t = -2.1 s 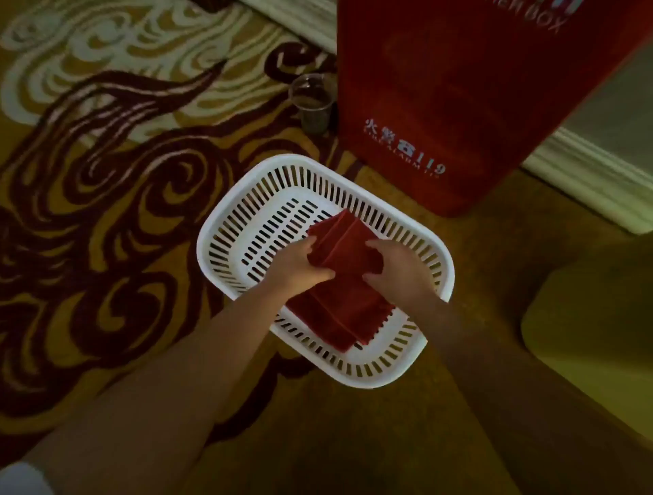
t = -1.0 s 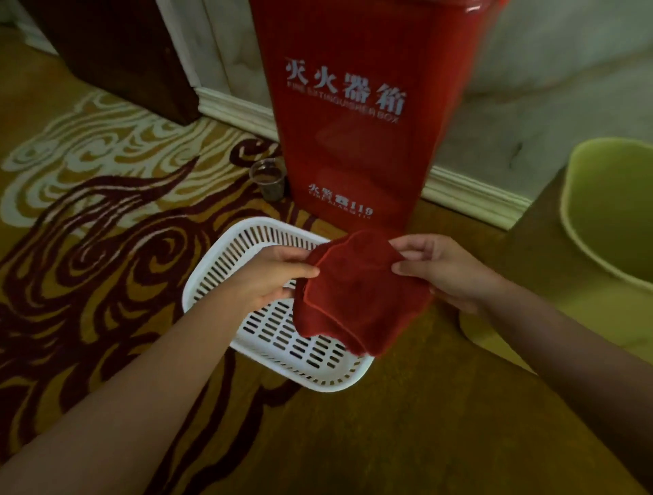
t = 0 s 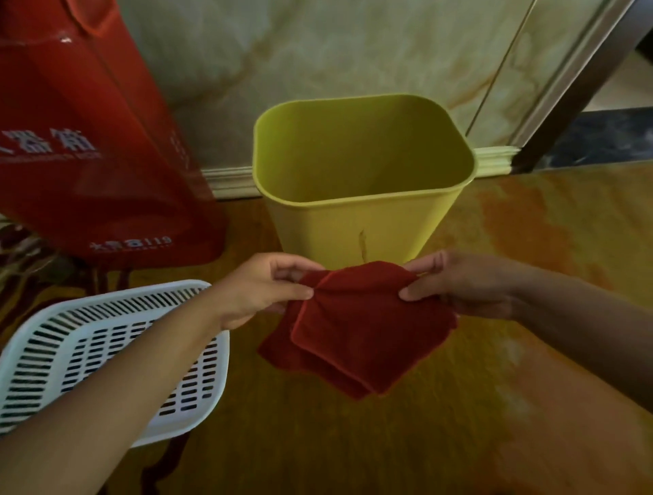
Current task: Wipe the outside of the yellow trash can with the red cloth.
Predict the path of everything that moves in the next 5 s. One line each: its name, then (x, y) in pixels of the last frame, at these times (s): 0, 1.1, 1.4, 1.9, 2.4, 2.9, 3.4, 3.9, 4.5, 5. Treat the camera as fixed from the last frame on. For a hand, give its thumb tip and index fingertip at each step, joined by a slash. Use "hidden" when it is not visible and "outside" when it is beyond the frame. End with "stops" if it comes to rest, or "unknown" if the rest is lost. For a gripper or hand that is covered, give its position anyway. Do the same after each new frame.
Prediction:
red cloth: (359, 325) (486, 250) (466, 154) (373, 163) (353, 140) (385, 218) (394, 230) (436, 165) (413, 168) (376, 128)
yellow trash can: (359, 184) (342, 205) (329, 200) (311, 203) (306, 203) (312, 185) (321, 190) (350, 181) (337, 157) (321, 157)
left hand: (314, 295)/(328, 273) (373, 147)/(380, 141) (347, 134)/(354, 121) (330, 123)/(329, 111) (304, 117)/(308, 100) (279, 154)/(315, 102) (308, 147)/(338, 97) (381, 144)/(400, 143) (358, 96)/(376, 95) (324, 76)/(337, 78)
right hand: (399, 300)/(378, 292) (507, 229)/(497, 213) (458, 144)/(471, 110) (377, 150)/(363, 119) (308, 129)/(342, 88) (365, 194)/(397, 180) (383, 203)/(406, 189) (453, 138)/(455, 115) (377, 164)/(403, 126) (334, 111)/(347, 69)

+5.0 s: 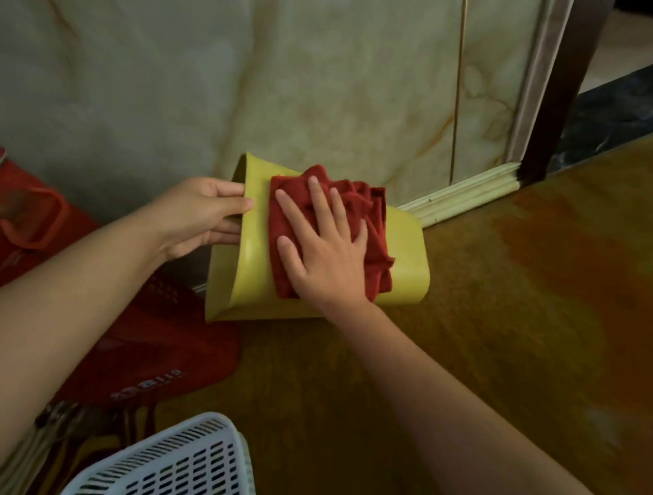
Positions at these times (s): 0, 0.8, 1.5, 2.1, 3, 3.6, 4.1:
red cloth: (329, 233) (413, 249) (377, 322) (302, 304) (334, 314) (366, 299) (400, 259)
yellow trash can: (306, 245) (325, 237) (291, 385) (274, 403) (299, 368) (304, 362) (344, 327)
left hand: (258, 204)/(274, 199) (313, 258)/(300, 271) (299, 245)/(302, 249) (203, 362)/(243, 314) (290, 269)/(292, 303) (257, 279)/(278, 269) (274, 272)/(278, 278)
right hand: (278, 233)/(280, 188) (402, 220)/(401, 195) (367, 297)/(366, 269) (264, 312)/(273, 258) (260, 360)/(301, 260) (339, 290)/(348, 240) (368, 261)/(398, 201)

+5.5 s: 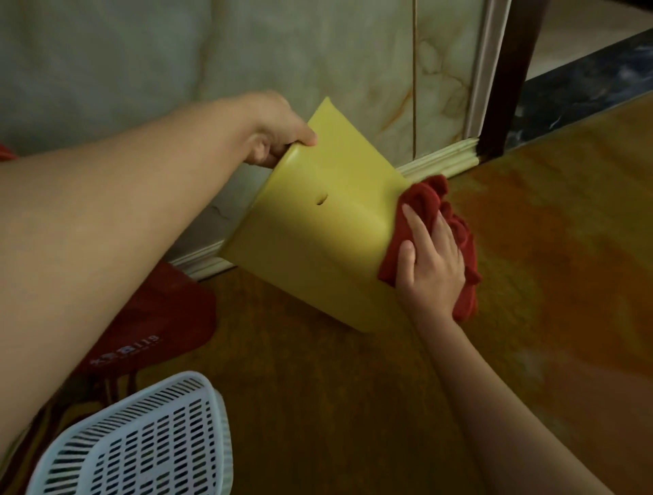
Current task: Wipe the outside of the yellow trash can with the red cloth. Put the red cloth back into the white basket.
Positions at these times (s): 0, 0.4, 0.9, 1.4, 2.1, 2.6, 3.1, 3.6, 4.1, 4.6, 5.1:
red cloth: (431, 245) (451, 235) (363, 115) (444, 202) (410, 253) (376, 287) (378, 329) (358, 348) (242, 365) (193, 369) (70, 444)
yellow trash can: (326, 225) (343, 213) (351, 224) (337, 201) (345, 182) (326, 207) (343, 221) (333, 227) (328, 233) stops
left hand: (318, 141)/(314, 141) (303, 164)/(314, 166) (330, 148)/(345, 156) (343, 122)/(355, 124) (325, 188)/(321, 196) (299, 209)/(303, 217) (321, 219)/(321, 222) (274, 239)/(280, 217) (224, 347)/(263, 365) (142, 391)/(146, 376) (4, 471)/(11, 440)
right hand: (409, 237)/(410, 207) (446, 221)/(444, 196) (353, 93)/(357, 44) (437, 189)/(454, 166) (413, 229)/(433, 217) (375, 280)/(399, 259) (398, 323)/(393, 302) (367, 342)/(367, 309) (251, 348)/(229, 317) (195, 344)/(172, 331) (90, 404)/(69, 381)

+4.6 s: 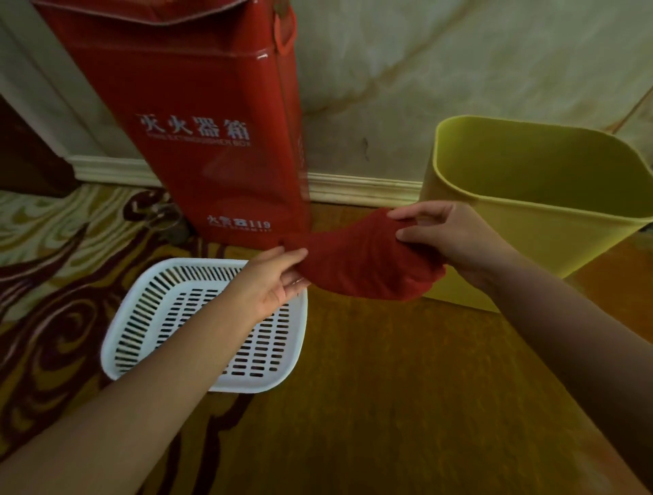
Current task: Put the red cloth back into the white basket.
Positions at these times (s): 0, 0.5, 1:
red cloth: (367, 257) (238, 263) (235, 307)
left hand: (307, 253)/(310, 245) (191, 255)/(198, 236) (192, 319)/(200, 301)
right hand: (393, 237)/(386, 216) (265, 241)/(258, 216) (253, 292)/(245, 276)

